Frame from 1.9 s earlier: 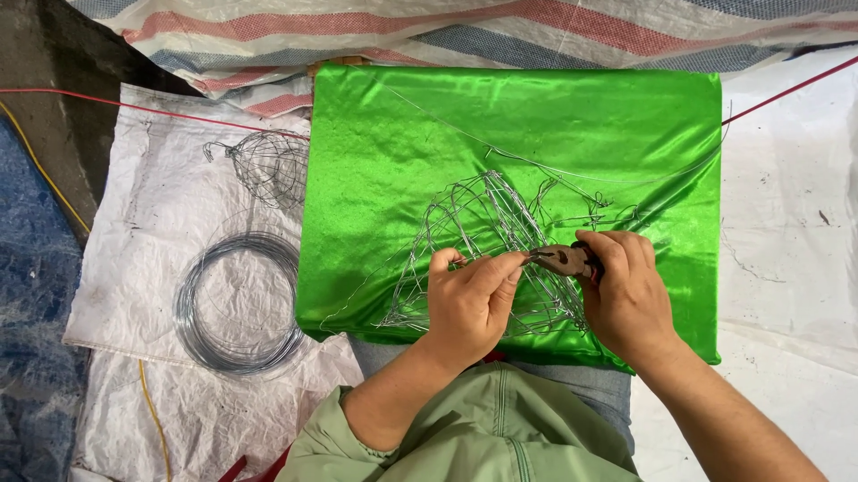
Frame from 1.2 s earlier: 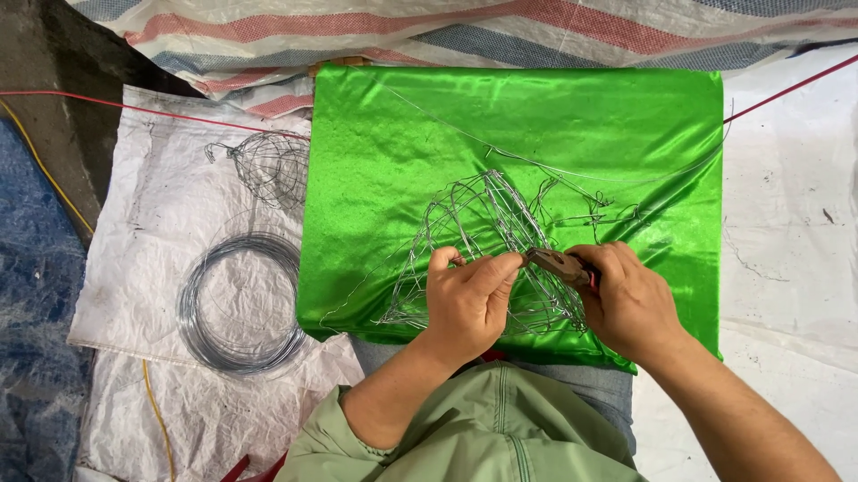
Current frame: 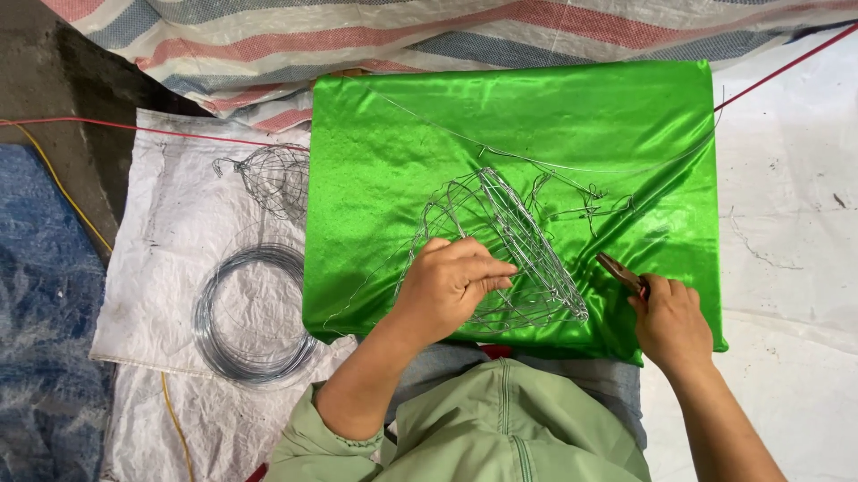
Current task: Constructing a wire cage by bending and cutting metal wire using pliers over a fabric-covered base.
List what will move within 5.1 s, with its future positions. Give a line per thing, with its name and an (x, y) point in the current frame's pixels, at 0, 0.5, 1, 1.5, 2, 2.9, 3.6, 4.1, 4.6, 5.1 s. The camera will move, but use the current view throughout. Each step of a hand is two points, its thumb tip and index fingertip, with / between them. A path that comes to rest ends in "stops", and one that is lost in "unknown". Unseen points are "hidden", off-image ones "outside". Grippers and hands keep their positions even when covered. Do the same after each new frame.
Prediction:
red and black pliers: (642, 288) (643, 289) (636, 286) (633, 306) stops
large unfinished wire cage: (491, 258) (497, 265) (496, 254) (474, 251) (459, 247) (467, 243) (477, 247) (477, 248) stops
left hand: (503, 282)/(512, 274) (506, 274)/(505, 271) (468, 258)/(465, 242) (455, 282)/(435, 269) (484, 304)/(456, 282) (485, 299)/(460, 277) (480, 300)/(463, 278) (476, 305)/(461, 281) (507, 302)/(502, 283) (498, 287)/(497, 290)
right hand: (636, 298)/(649, 280) (634, 298)/(647, 278) (619, 300)/(649, 262) (500, 272)/(494, 264) (492, 261)/(487, 252) (517, 272)/(520, 265) (543, 266)/(560, 254) (551, 268)/(555, 260) (551, 281)/(553, 273) (554, 278)/(544, 265)

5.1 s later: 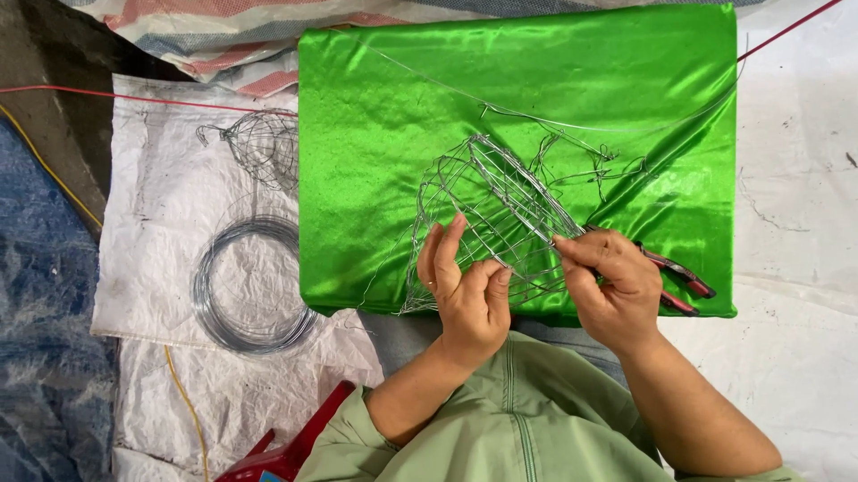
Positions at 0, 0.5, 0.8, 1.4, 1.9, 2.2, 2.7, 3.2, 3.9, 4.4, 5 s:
large unfinished wire cage: (489, 230) (492, 231) (491, 230) (486, 234) (488, 233) (483, 237) (481, 233) (485, 236) (480, 239) (472, 234) (464, 239)
left hand: (509, 266)/(506, 269) (497, 290)/(497, 277) (449, 289)/(431, 276) (498, 278)/(478, 276) (499, 287)/(472, 286) (513, 265)/(489, 252) (504, 261)/(505, 250) (508, 267)/(501, 266) (514, 267)/(503, 268) (512, 265)/(500, 269) (513, 257)/(495, 250)
right hand: (566, 256)/(557, 242) (569, 254)/(562, 238) (576, 255)/(582, 234) (524, 254)/(527, 238) (521, 258)/(516, 254) (528, 248)/(519, 241) (534, 238)/(530, 233) (517, 230)/(517, 241) (521, 250)/(521, 262) (517, 251)/(521, 265) (518, 248)/(517, 259)

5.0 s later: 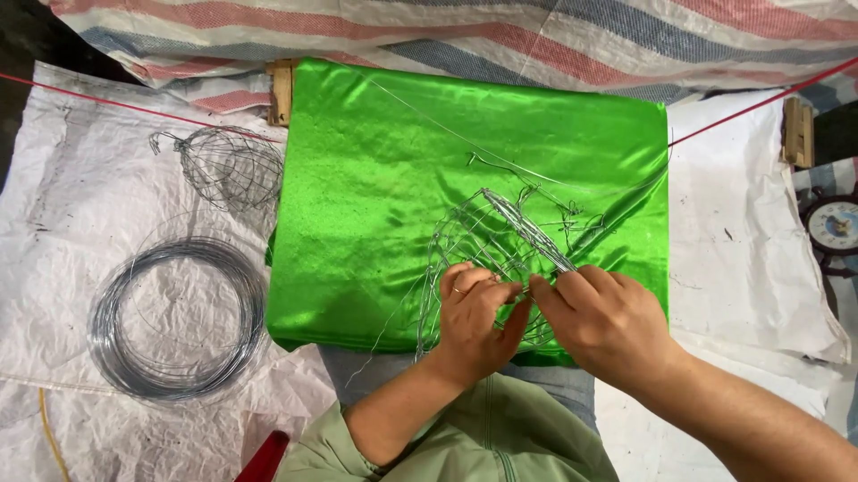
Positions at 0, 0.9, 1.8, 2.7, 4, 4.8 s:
large unfinished wire cage: (493, 270) (499, 275) (512, 273) (528, 278) (524, 273) (527, 262)
left hand: (534, 291)/(523, 282) (547, 288)/(525, 286) (528, 278)/(517, 276) (519, 291)/(521, 284) (526, 311)/(526, 255) (529, 316)/(510, 283)
right hand: (556, 282)/(549, 292) (551, 270)/(532, 276) (542, 272)/(536, 265) (538, 290)/(540, 285) (544, 289)/(535, 285) (537, 295)/(542, 304)

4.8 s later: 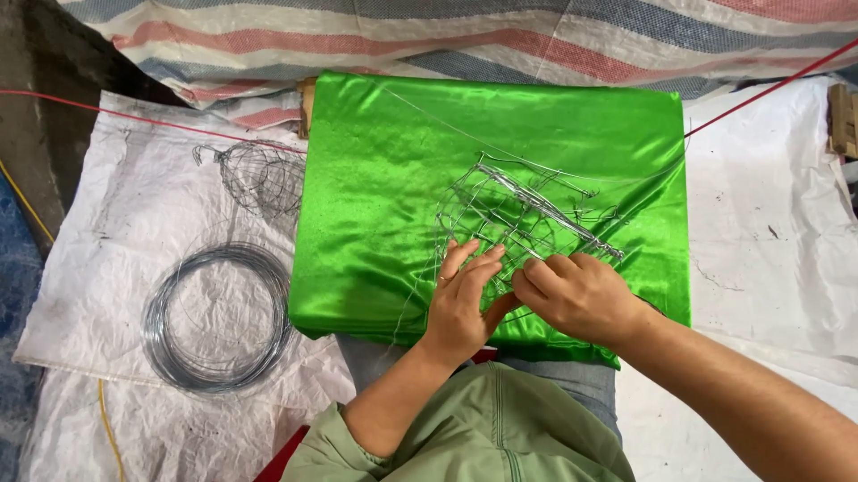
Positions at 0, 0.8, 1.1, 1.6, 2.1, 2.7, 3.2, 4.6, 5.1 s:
left hand: (525, 295)/(502, 262) (515, 279)/(497, 267) (520, 282)/(490, 273) (534, 293)/(507, 286) (533, 287)/(504, 290) (530, 294)/(497, 299) (534, 296)/(500, 300) (501, 248)/(525, 252) (513, 258)/(513, 268)
right hand: (526, 270)/(533, 280) (522, 268)/(517, 268) (529, 273)/(509, 266) (525, 258)/(527, 256) (536, 245)/(542, 236) (526, 273)/(525, 255) (524, 257)/(536, 260) (533, 255)/(538, 233) (533, 259)/(538, 241)

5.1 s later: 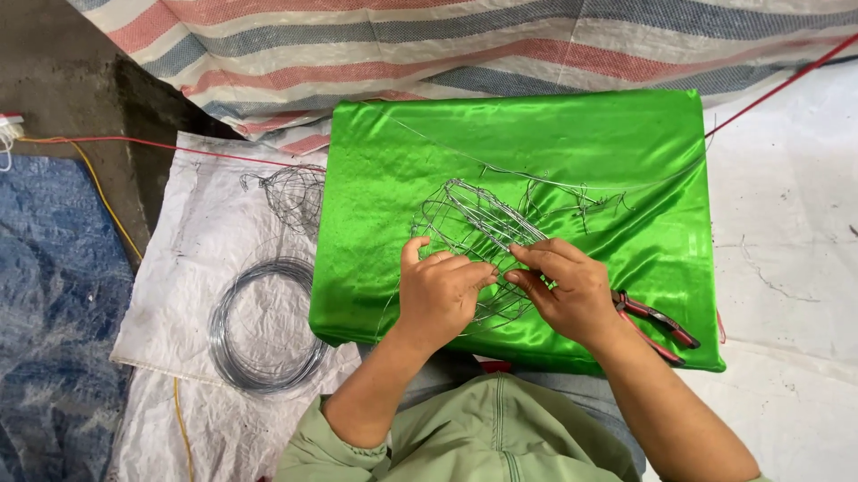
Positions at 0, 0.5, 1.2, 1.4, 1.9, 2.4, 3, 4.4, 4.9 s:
red and black pliers: (634, 316) (634, 316) hidden hidden hidden (618, 317) (588, 387) (569, 369) (590, 337)
large unfinished wire cage: (484, 253) (474, 242) (464, 249) (464, 247) (472, 249) (474, 260) (512, 263) stops
left hand: (490, 269)/(491, 278) (487, 268)/(483, 268) (468, 275)/(473, 280) (464, 280)/(471, 282) (491, 286)/(477, 268) (477, 271)/(461, 242) (535, 330)/(504, 320) (528, 319)/(491, 314) (532, 308)/(524, 303)
right hand: (509, 269)/(512, 252) (503, 262)/(510, 243) (497, 247)/(499, 266) (504, 241)/(495, 267) (560, 272)/(555, 239) (617, 333)/(631, 317) (580, 407)/(572, 377) (558, 395)/(565, 354) (595, 353)/(599, 312)

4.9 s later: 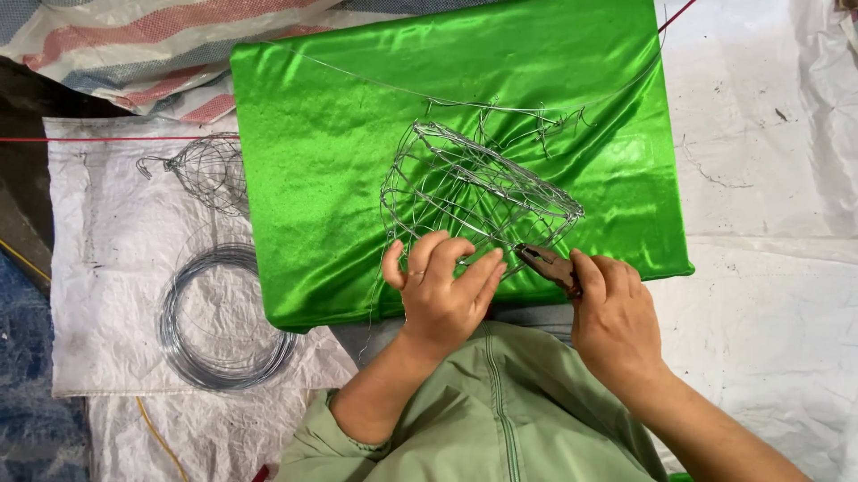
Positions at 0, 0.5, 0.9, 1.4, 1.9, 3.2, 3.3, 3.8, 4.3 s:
red and black pliers: (574, 281) (581, 281) (576, 285) (552, 336) (509, 336) (509, 334) (513, 332) (617, 257) (626, 223)
large unfinished wire cage: (472, 208) (471, 212) (466, 211) (460, 205) (459, 200) (463, 200) (461, 202) (451, 208) (503, 238)
left hand: (506, 259)/(496, 255) (508, 260)/(503, 260) (510, 264)/(502, 264) (485, 261)/(496, 233) (477, 258)/(481, 250) (474, 261)/(479, 253) (476, 260)/(477, 250) (480, 256)/(461, 246) (517, 214)/(518, 206)
right hand: (577, 288)/(576, 245) (592, 283)/(585, 256) (565, 304)/(568, 280) (548, 349)/(522, 340) (521, 337)/(476, 322) (509, 322)/(482, 322) (521, 323)/(490, 323) (600, 280)/(611, 249) (599, 240)/(617, 198)

